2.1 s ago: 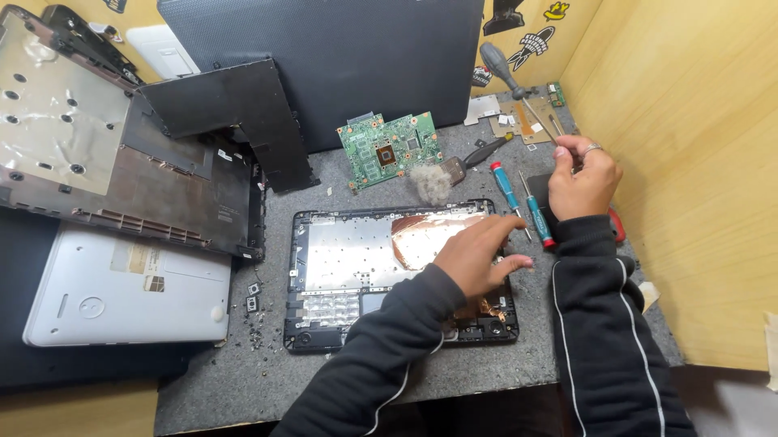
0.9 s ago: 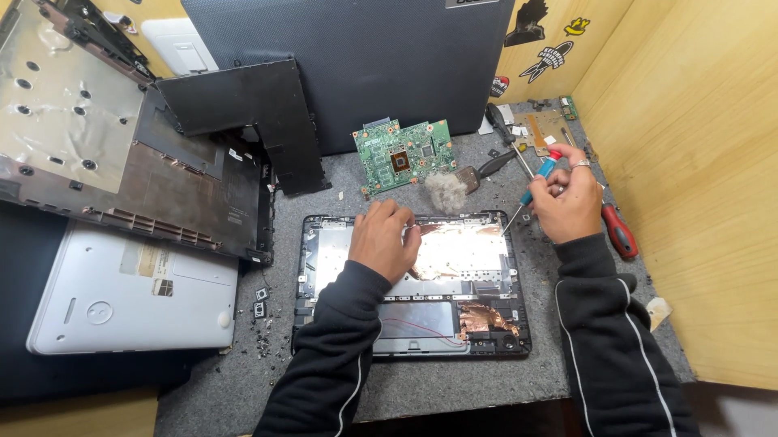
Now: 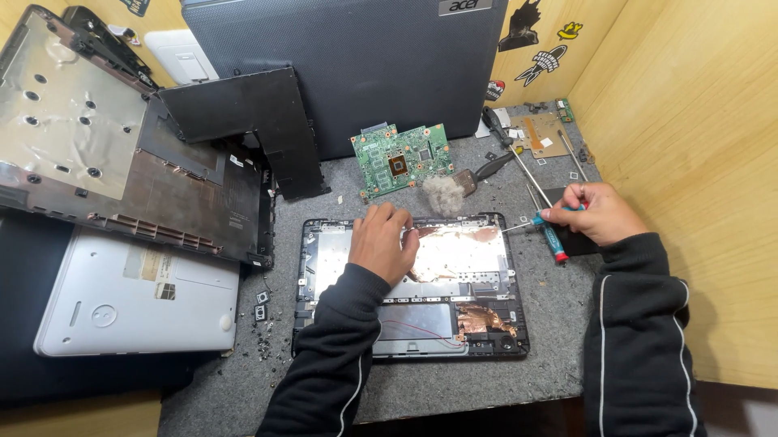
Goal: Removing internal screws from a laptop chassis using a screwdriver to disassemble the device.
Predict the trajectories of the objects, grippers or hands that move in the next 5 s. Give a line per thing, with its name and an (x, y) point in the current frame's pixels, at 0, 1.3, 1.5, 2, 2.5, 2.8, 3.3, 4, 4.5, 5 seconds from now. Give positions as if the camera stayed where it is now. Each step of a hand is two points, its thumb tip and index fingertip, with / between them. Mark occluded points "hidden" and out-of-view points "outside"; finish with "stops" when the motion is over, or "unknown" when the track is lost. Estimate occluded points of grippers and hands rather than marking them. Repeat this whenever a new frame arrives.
open laptop chassis with copper foil: (410, 288) (410, 288) (410, 288) (412, 288) (411, 284) (415, 282) (416, 284) (426, 242) (419, 256) (413, 282)
teal precision screwdriver with red cap: (550, 216) (568, 315) (487, 353) (466, 340) (462, 338) (469, 329) (476, 330) (506, 265) (497, 301) (493, 350)
left hand: (412, 231)/(407, 233) (412, 228)/(411, 231) (414, 228)/(415, 229) (414, 226)/(416, 228) (426, 234)/(415, 223) (405, 300)/(419, 216) (399, 277)/(417, 217) (392, 228)/(394, 218) (392, 263)/(403, 217) (408, 268)/(405, 258)
right hand: (543, 213)/(582, 209) (558, 323)/(547, 305) (489, 356)/(474, 330) (475, 347)/(470, 323) (471, 340)/(466, 320) (474, 330)/(473, 310) (475, 323)/(471, 305) (508, 274)/(505, 239) (504, 306)/(501, 273) (489, 360)/(495, 322)

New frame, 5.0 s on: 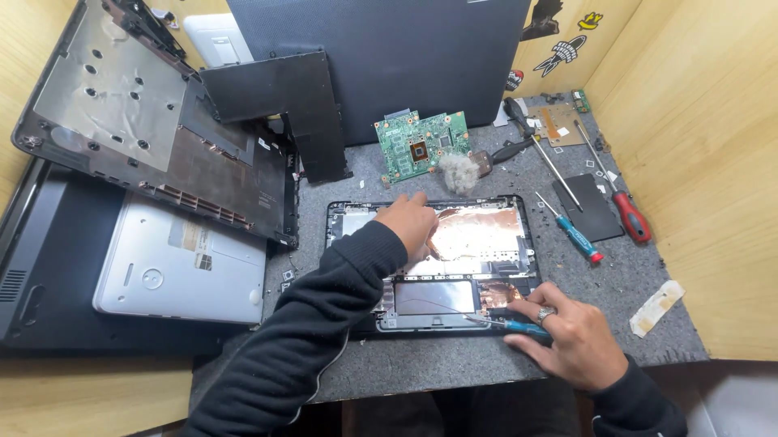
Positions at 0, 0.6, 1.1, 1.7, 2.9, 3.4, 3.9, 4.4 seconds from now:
teal precision screwdriver with red cap: (513, 325) (562, 215) (537, 195) (535, 205) (535, 205) (535, 205) (535, 205) hidden
teal precision screwdriver with red cap: (571, 231) hidden hidden (559, 216) (570, 228) (570, 236) (527, 181) (486, 174)
left hand: (427, 251)/(423, 242) (455, 243)/(483, 200) (482, 214)/(481, 202) (482, 212)/(482, 206) (478, 215)/(482, 207) (471, 185)/(486, 180) (498, 189)/(524, 156) (485, 167)/(486, 141)
right hand: (507, 339)/(513, 302) (563, 229)/(559, 203) (530, 204)/(524, 195) (565, 189)/(566, 185) (564, 217)/(561, 210) (561, 240)/(558, 217) (531, 158)/(540, 130) (489, 198)/(485, 191)

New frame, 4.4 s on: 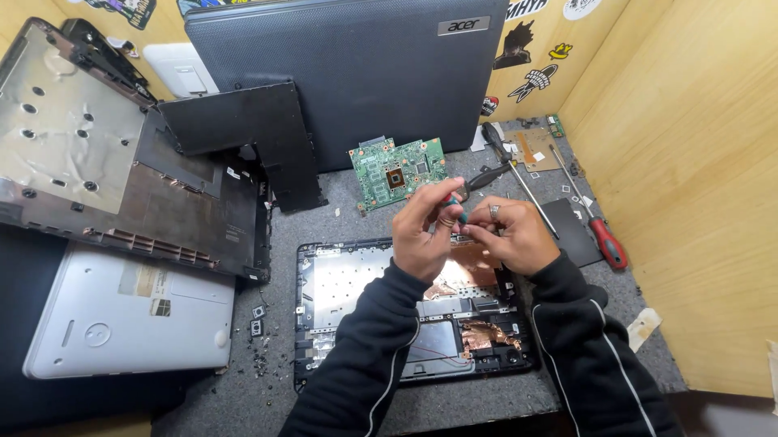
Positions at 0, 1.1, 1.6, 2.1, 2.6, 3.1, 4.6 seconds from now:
left hand: (458, 204)/(458, 178) (481, 208)/(494, 194) (474, 203)/(488, 190) (475, 202)/(489, 186) (472, 203)/(487, 187) (474, 203)/(486, 188) (470, 201)/(480, 186)
right hand: (465, 229)/(461, 223) (470, 223)/(470, 210) (467, 215)/(471, 210) (474, 211)/(464, 206) (461, 230)/(466, 192) (461, 217)/(461, 204) (469, 207)/(463, 211)

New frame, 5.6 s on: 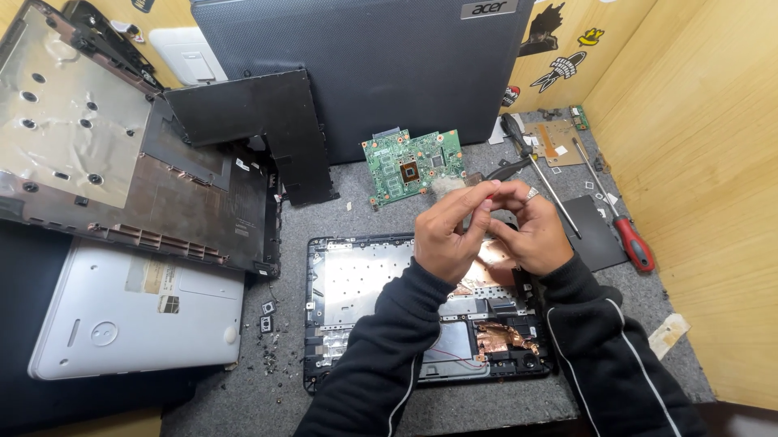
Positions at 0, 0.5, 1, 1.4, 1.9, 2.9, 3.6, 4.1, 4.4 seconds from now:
teal precision screwdriver with red cap: (478, 215) (474, 211) (466, 205) (469, 207) (465, 207) (488, 217) (502, 214) (513, 209) (515, 206)
left hand: (488, 197)/(499, 180) (474, 195)/(482, 178) (461, 190)/(465, 170) (464, 190)/(467, 171) (469, 194)/(475, 177) (488, 205)/(495, 187) (509, 202)/(523, 184) (522, 194)/(537, 178) (520, 192)/(537, 177)
right hand: (480, 221)/(483, 195) (480, 243)/(473, 215) (477, 238)/(480, 233) (475, 233)/(478, 234) (561, 249)/(570, 251) (486, 222)/(486, 222) (490, 216)/(498, 217) (505, 208)/(508, 214) (493, 217)/(507, 184)

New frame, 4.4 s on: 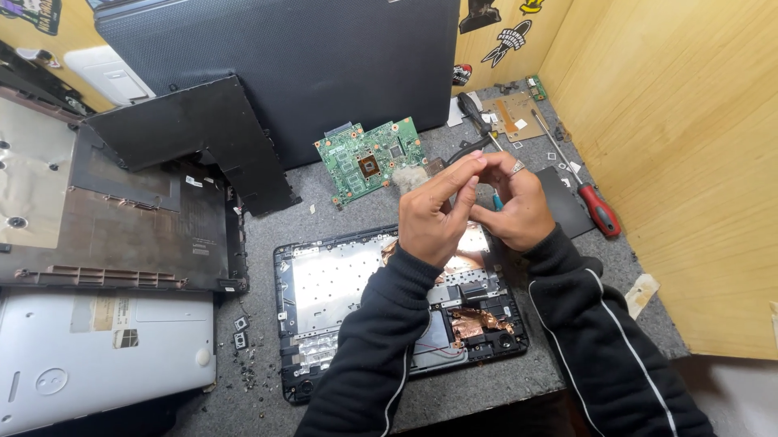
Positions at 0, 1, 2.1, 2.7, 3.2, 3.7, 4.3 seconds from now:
left hand: (475, 175)/(489, 158) (478, 179)/(488, 160) (476, 178)/(485, 160) (472, 174)/(481, 158) (481, 179)/(491, 162) (468, 177)/(477, 160) (457, 173)/(464, 152)
right hand: (456, 202)/(466, 167) (485, 172)/(464, 175) (476, 188)/(462, 174) (471, 179)/(449, 182) (484, 174)/(458, 179) (460, 201)/(464, 175) (457, 191)/(449, 175)

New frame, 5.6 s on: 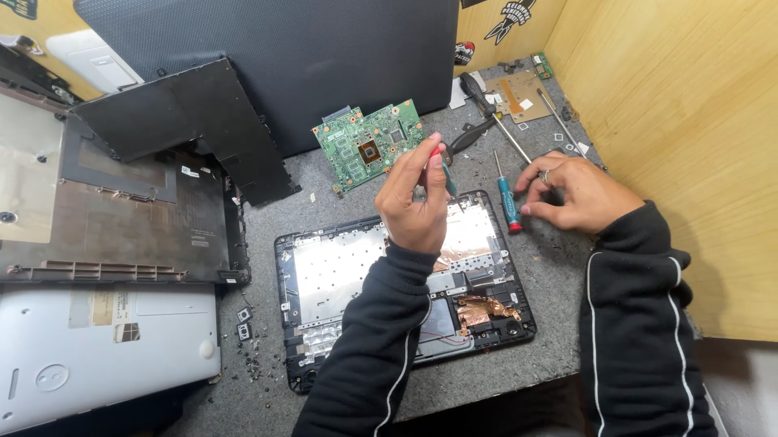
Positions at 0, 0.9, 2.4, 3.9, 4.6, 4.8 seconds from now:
teal precision screwdriver with red cap: (446, 175) (468, 180) (476, 177) (481, 177) (472, 171) (470, 169)
left hand: (435, 157)/(436, 137) (468, 165)/(470, 144) (474, 158)/(484, 139) (483, 162)/(491, 140) (480, 172)/(479, 128) (486, 175)/(480, 126)
right hand: (521, 210)/(535, 217) (467, 188)/(465, 180) (468, 171)/(456, 170) (482, 161)/(457, 159) (476, 170)/(475, 151) (458, 185)/(472, 152)

